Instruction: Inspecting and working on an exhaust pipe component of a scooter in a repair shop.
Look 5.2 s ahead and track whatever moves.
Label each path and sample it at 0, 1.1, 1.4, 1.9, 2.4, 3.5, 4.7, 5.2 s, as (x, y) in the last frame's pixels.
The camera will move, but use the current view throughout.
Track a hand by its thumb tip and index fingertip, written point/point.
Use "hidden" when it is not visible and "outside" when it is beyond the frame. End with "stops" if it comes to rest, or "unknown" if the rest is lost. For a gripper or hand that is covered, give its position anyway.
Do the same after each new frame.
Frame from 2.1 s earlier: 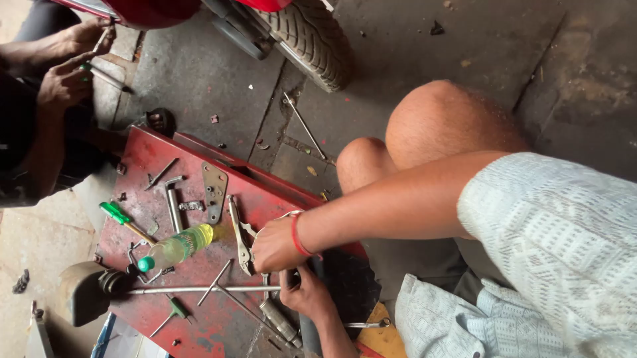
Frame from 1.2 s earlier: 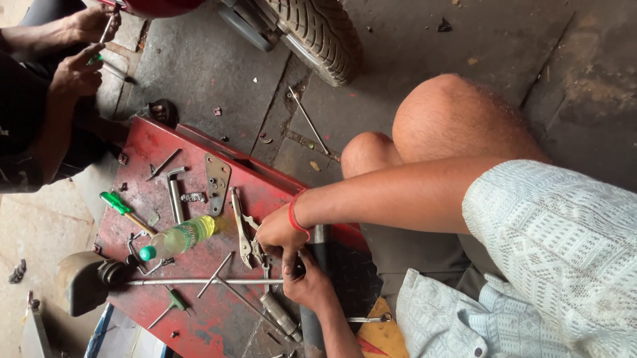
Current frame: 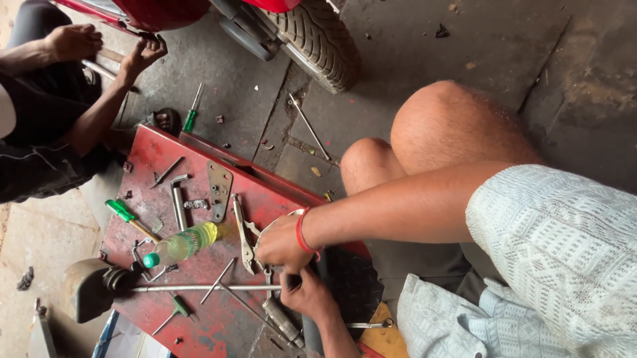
left hand: (296, 260)/(297, 256) (300, 254)/(300, 251) (301, 253)/(297, 247) (299, 254)/(295, 247) (298, 255)/(292, 247) (301, 254)/(297, 246) (302, 249)/(301, 244) (298, 238)/(299, 236)

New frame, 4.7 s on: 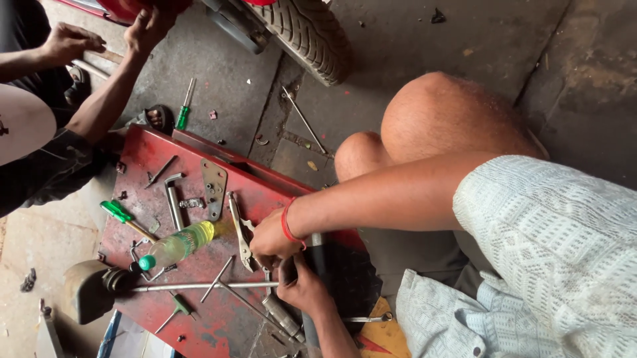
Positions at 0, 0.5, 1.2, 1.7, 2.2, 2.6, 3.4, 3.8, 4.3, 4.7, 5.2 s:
black and chrome exhaust pipe: (315, 280) (304, 281) (309, 276) (307, 277) (306, 287) (304, 289) (296, 279) (301, 289) (317, 300) (313, 302) (311, 299)
left hand: (296, 252)/(295, 247) (291, 241)/(292, 239) (296, 266)/(297, 266) (294, 264)/(295, 266) (295, 262)/(296, 264) (299, 263)/(295, 262) (314, 266)/(276, 275) (327, 283)/(280, 285) (306, 297)/(284, 292) (299, 294)/(293, 291) (297, 274)/(293, 269)
right hand: (277, 265)/(272, 266) (282, 270)/(277, 267) (281, 266)/(277, 262) (280, 268)/(276, 262) (282, 276)/(280, 270) (268, 275)/(269, 256) (279, 229)/(283, 217) (291, 243)/(293, 229) (292, 247)/(308, 233) (292, 237)/(297, 226) (294, 247)/(297, 242)

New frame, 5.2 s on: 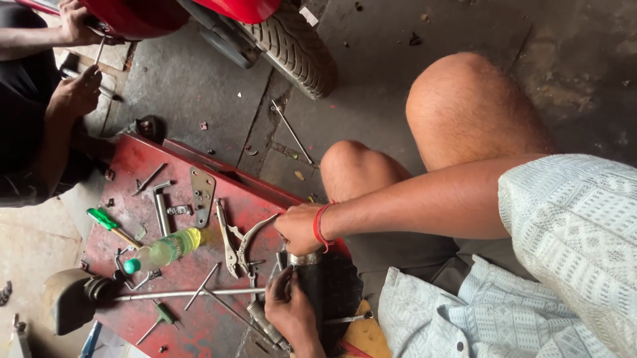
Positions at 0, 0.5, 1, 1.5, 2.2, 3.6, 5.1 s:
right hand: (293, 245)/(295, 240) (292, 246)/(293, 242) (289, 253)/(279, 243) (279, 258)/(277, 254) (281, 264)/(278, 263) (287, 266)/(282, 268) (292, 265)/(280, 269)

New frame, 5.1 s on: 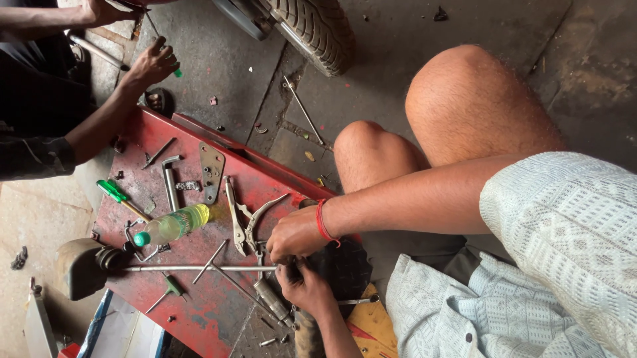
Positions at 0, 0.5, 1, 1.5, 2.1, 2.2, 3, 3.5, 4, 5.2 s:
left hand: (298, 256)/(292, 252) (295, 283)/(289, 278) (311, 296)/(306, 292) (287, 278)/(281, 273) (299, 258)/(293, 253) (300, 259)/(294, 256) (298, 255)/(289, 253) (301, 258)/(294, 253) (297, 261)/(292, 254) (303, 258)/(298, 256)
right hand: (298, 255)/(286, 259) (293, 256)/(285, 257) (292, 253)/(284, 255) (287, 257)/(288, 250) (288, 274)/(281, 265) (286, 275)/(283, 262) (284, 261)/(278, 262) (292, 263)/(289, 257) stops

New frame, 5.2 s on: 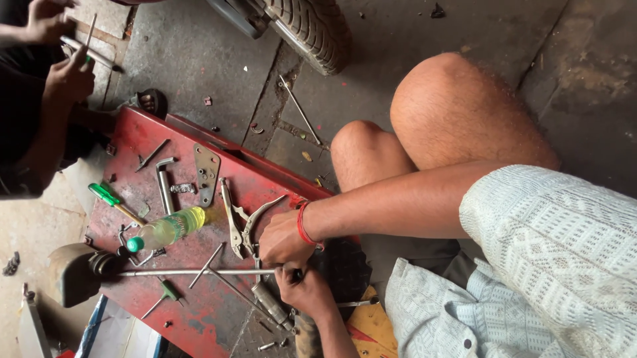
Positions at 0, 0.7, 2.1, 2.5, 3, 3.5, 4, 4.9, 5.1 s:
left hand: (301, 260)/(296, 258) (300, 254)/(296, 251) (299, 251)/(287, 247) (298, 255)/(292, 249) (296, 254)/(287, 249) (303, 254)/(288, 252) stops
right hand: (292, 268)/(288, 260) (280, 269)/(274, 265) (286, 278)/(280, 267) (291, 262)/(282, 253) (287, 264)/(281, 260) (301, 245)/(298, 248) (296, 246)/(297, 247) (292, 243)/(293, 240) (301, 247)/(295, 243)

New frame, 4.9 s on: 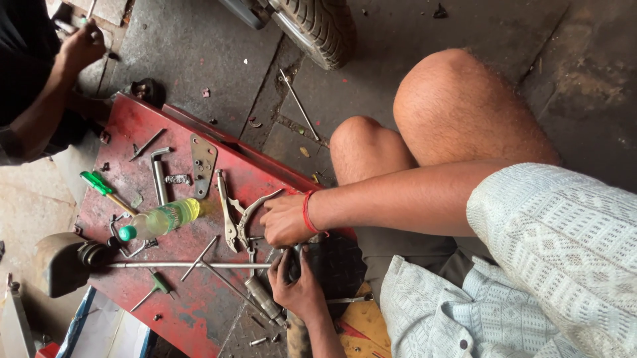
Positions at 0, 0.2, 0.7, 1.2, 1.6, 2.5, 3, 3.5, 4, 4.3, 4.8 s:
right hand: (288, 241)/(289, 237) (297, 245)/(291, 241) (279, 242)/(278, 235) (282, 240)/(276, 242) (284, 242)/(275, 246) (290, 245)/(280, 249) (291, 246)/(279, 248) (286, 245)/(280, 246) (289, 252)/(287, 248) (281, 265)/(276, 258) (272, 256)/(273, 246)

